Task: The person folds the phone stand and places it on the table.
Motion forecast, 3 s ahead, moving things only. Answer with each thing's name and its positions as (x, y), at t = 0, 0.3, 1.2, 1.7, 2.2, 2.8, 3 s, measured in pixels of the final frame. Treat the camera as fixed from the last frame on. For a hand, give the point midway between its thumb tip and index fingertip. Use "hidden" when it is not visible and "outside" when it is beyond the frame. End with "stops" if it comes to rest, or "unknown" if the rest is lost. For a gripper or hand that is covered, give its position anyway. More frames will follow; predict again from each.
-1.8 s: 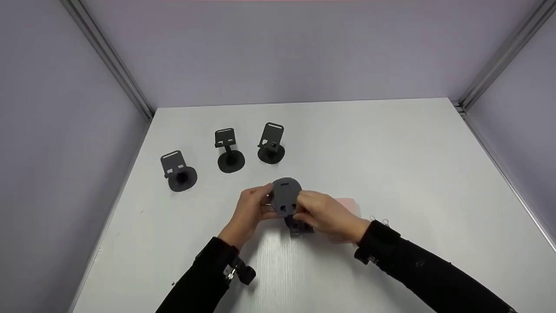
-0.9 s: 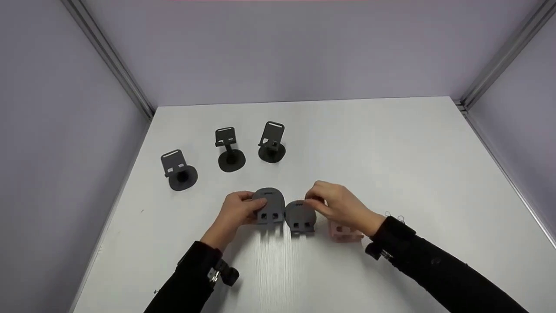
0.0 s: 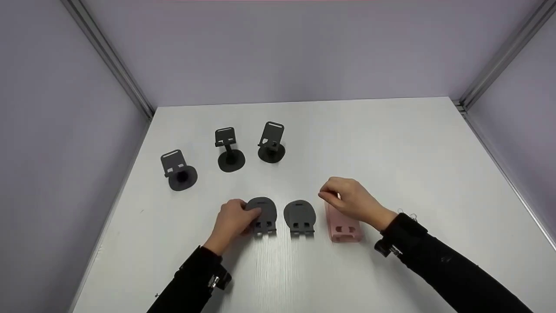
dark gray folding phone stand: (178, 170) (178, 170) (178, 170) (177, 168) (180, 169) (176, 155) (181, 140)
left hand: (254, 213) (252, 212) (197, 178) (165, 173) (172, 172) (168, 160) (174, 152)
right hand: (320, 197) (320, 199) (339, 191) (356, 190) (359, 193) stops

